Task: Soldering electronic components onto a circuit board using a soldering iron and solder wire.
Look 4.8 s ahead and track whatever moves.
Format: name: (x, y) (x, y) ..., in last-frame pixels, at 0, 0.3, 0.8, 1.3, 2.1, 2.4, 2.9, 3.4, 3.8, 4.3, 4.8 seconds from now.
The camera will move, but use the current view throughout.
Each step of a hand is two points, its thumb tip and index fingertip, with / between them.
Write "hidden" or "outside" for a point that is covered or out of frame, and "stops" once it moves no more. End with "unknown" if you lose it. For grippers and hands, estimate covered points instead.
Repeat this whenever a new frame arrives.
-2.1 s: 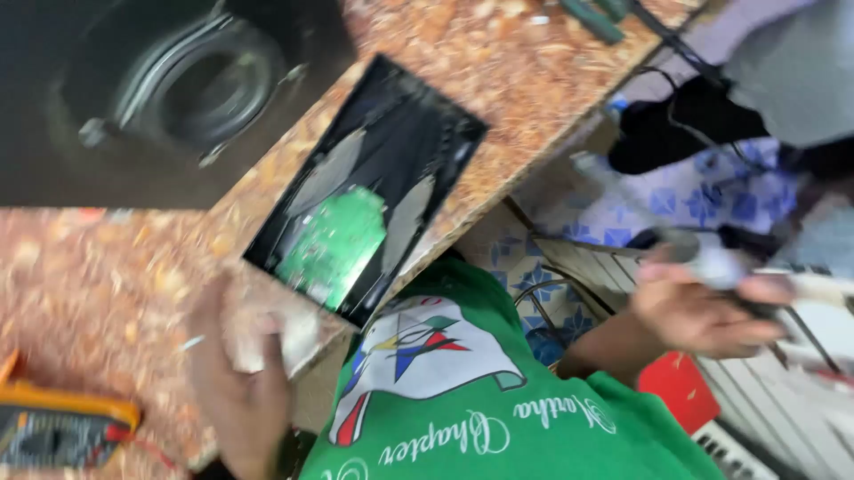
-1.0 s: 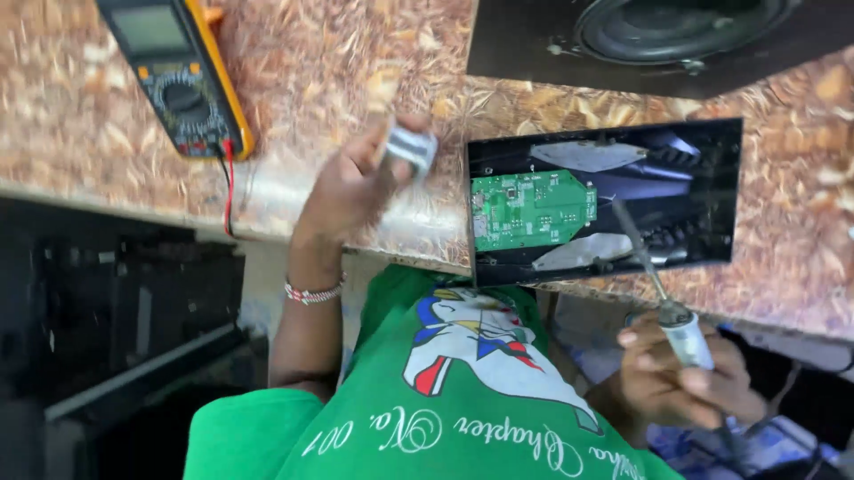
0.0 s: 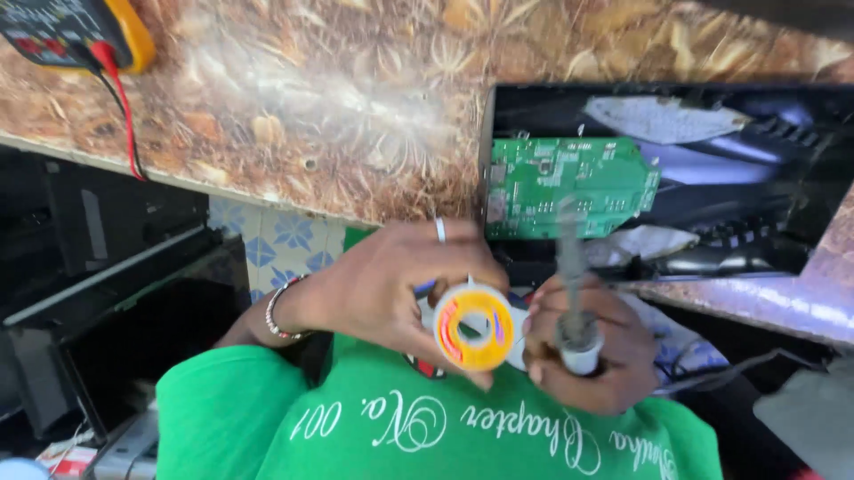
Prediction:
soldering iron: (578, 336) (630, 295) (644, 261) (733, 289) (663, 263) (670, 267) (665, 268) (644, 255) (634, 257) (632, 252) (629, 250)
solder wire spool with yellow label: (474, 329) (413, 250) (378, 240) (385, 218) (426, 188) (441, 181) (436, 176) (414, 172) (398, 173) stops
black plastic housing with green circuit board: (660, 184) (660, 184) (660, 184) (660, 184) (644, 181) (648, 180) (652, 176) (639, 170) (634, 171) stops
left hand: (479, 389)/(496, 300) (454, 340)/(458, 256) (459, 263)/(441, 254) (455, 238)/(425, 247) (469, 220)/(434, 223) (473, 212)/(445, 213) (477, 206)/(448, 209) (474, 200)/(442, 201) (463, 198)/(435, 199) stops
right hand: (523, 362)/(548, 364) (541, 295)/(564, 327) (573, 312)/(582, 289) (771, 339)/(769, 299) (706, 292)/(698, 264) (716, 299)/(702, 268) (685, 264)/(635, 281) (652, 283)/(665, 241) (650, 269)/(657, 246) (637, 268)/(650, 238) (640, 276)/(652, 241)

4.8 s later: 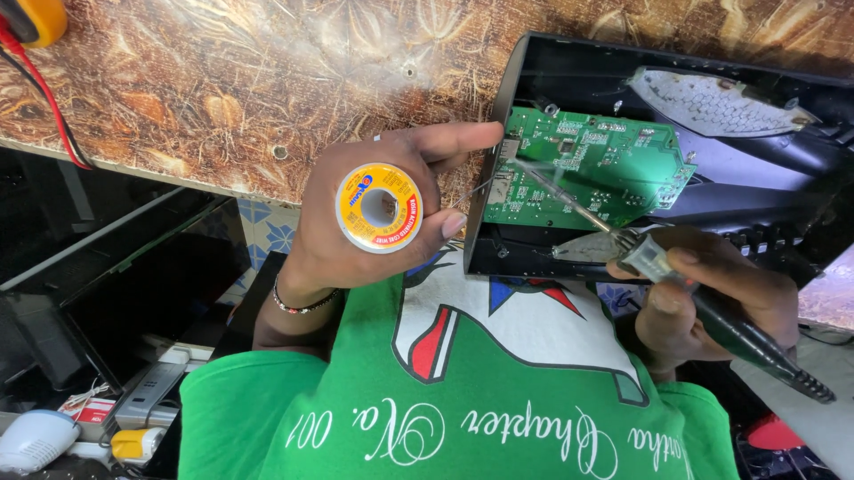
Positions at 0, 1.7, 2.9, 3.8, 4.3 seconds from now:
soldering iron: (651, 261) (710, 293) (651, 272) (645, 268) (644, 272)
solder wire spool with yellow label: (379, 207) (271, 119) (274, 81) stops
left hand: (460, 219)/(428, 217) (361, 101)/(310, 71) (522, 145)/(488, 139) (508, 145)/(474, 157) (510, 142)/(474, 155)
right hand: (662, 293)/(679, 251) (733, 299)/(723, 287) (645, 289)/(668, 267) (655, 301)/(656, 272) (634, 290)/(661, 268)

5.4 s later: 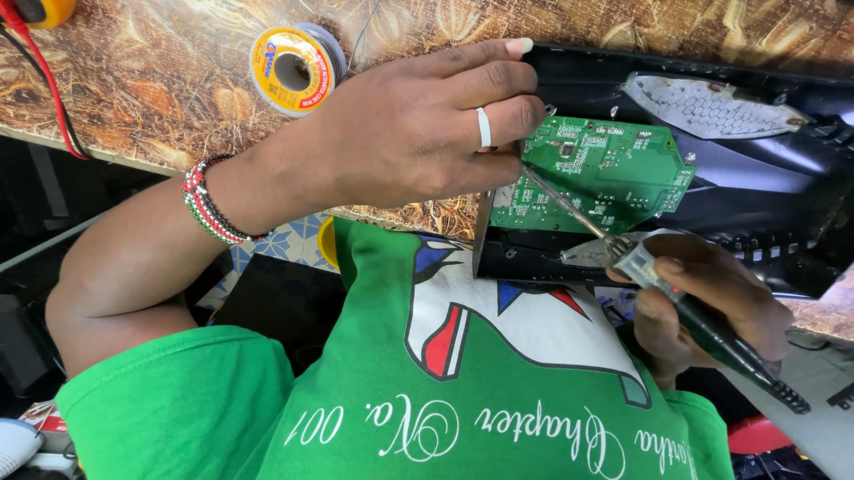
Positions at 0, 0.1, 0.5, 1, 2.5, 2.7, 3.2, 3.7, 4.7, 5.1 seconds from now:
soldering iron: (647, 271) (645, 270) (637, 271) (653, 285) (680, 294) (681, 295) (675, 292) (685, 293) (658, 276) (660, 274)
black plastic housing with green circuit board: (664, 171) (665, 170) (664, 172) (663, 173) (666, 173) (666, 174) (663, 174) (675, 181) (676, 202) (672, 201)
left hand: (532, 149)/(492, 156) (532, 149)/(494, 154) (536, 155)/(501, 148) (532, 153)/(494, 153) (526, 143)/(492, 148) (532, 152)/(496, 148) (530, 150)/(497, 147) (483, 139)/(524, 99) (519, 176)/(544, 102) (516, 175)/(535, 102)
right hand: (641, 293)/(671, 263) (637, 295)/(668, 264) (627, 295)/(659, 267) (660, 313)/(679, 283) (705, 335)/(717, 291) (703, 335)/(710, 293) (679, 334)/(692, 289) (712, 323)/(727, 294) (679, 308)/(683, 275) (677, 302)/(683, 272)

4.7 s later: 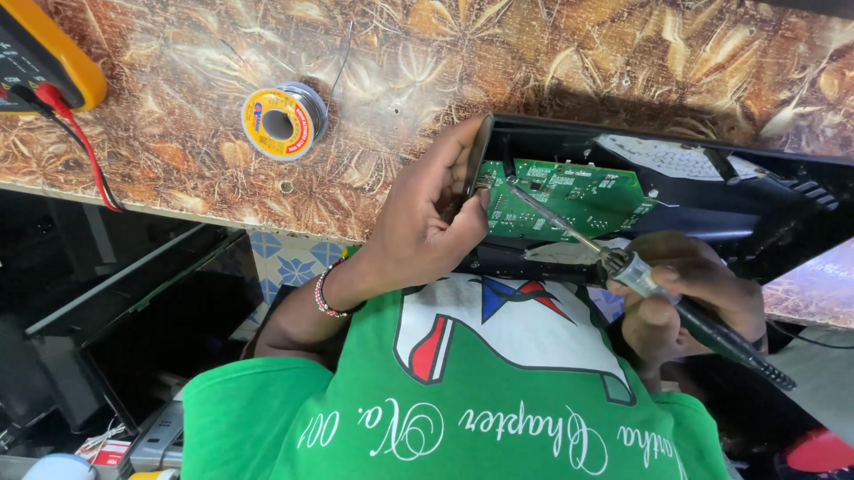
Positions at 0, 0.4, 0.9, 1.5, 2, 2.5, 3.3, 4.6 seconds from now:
soldering iron: (635, 275) (637, 272) (637, 272) (638, 273) (647, 271) (668, 284) (674, 284) (682, 256)
solder wire spool with yellow label: (283, 121) (283, 121) (283, 121) (283, 121) (283, 121) (278, 123) (335, 212) (362, 190)
left hand: (487, 191)/(504, 123) (486, 191)/(497, 124) (478, 202)/(499, 118) (484, 190)/(496, 120) (322, 180)/(190, 94) (318, 125)/(264, 94) (411, 254)/(395, 206) (432, 186)/(419, 193)
right hand: (657, 305)/(659, 272) (655, 298)/(659, 269) (655, 301)/(659, 268) (654, 301)/(659, 269) (667, 299)/(678, 271) (693, 315)/(707, 286) (678, 315)/(690, 280) (720, 306)/(720, 247)

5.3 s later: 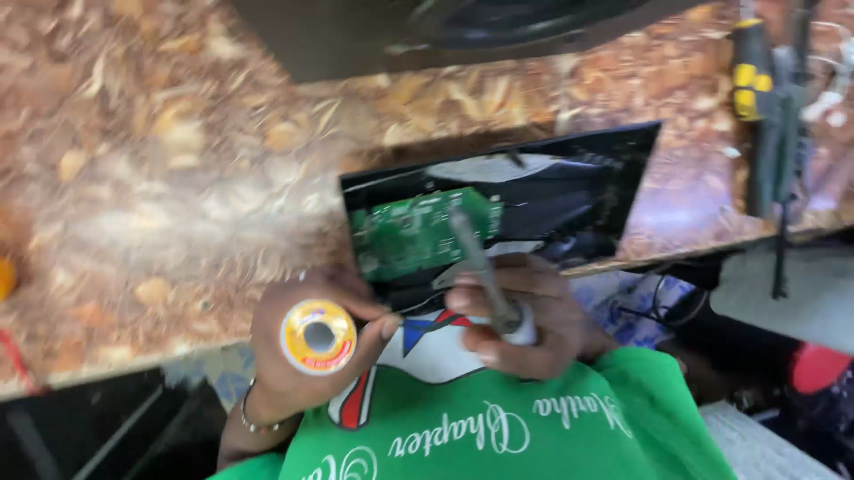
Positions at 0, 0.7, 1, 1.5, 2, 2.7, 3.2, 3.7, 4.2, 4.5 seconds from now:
soldering iron: (507, 313) (522, 266) (601, 256) (514, 235) (503, 226) (506, 218) stops
solder wire spool with yellow label: (318, 337) (264, 317) (261, 297) (280, 295) (288, 294) (292, 300) (294, 299) (296, 300) stops
left hand: (395, 321)/(381, 317) (338, 294)/(325, 293) (313, 274)/(310, 271) (323, 260)/(307, 266) (328, 261)/(305, 266) (331, 264)/(307, 274) stops
right hand: (478, 342)/(476, 314) (517, 329)/(501, 308) (633, 285)/(607, 249) (528, 242)/(543, 211) (515, 235)/(527, 205) (523, 224)/(532, 196) (523, 214)/(527, 195) (534, 217)/(531, 193) (517, 213)/(526, 192) (518, 207)/(531, 195)

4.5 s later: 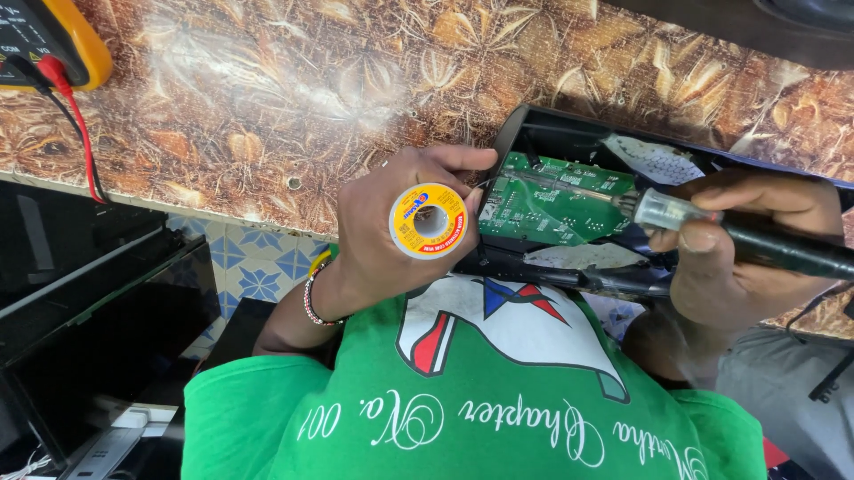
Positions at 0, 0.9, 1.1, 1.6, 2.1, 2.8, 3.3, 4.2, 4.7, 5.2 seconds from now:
soldering iron: (670, 212) (687, 220) (681, 217) (678, 215) (679, 221) (676, 210) (676, 209) (676, 235) (719, 269) (732, 276)
solder wire spool with yellow label: (428, 220) (345, 142) (338, 142) stops
left hand: (483, 196)/(455, 200) (416, 137)/(350, 101) (410, 138)/(341, 104) (404, 152)/(344, 96) (507, 225)/(486, 130) (501, 196)/(504, 129) (499, 197)/(505, 137) (501, 193)/(506, 156) (503, 190)/(509, 150) (504, 198)/(503, 130)
right hand: (695, 212)/(700, 203) (717, 239)/(726, 210) (698, 230)/(705, 203) (709, 219)/(718, 203) (705, 234)/(714, 208) (711, 222)/(730, 189) (712, 223)/(734, 193) (705, 251)/(732, 226) (768, 286)/(765, 265) (792, 304)/(771, 284)

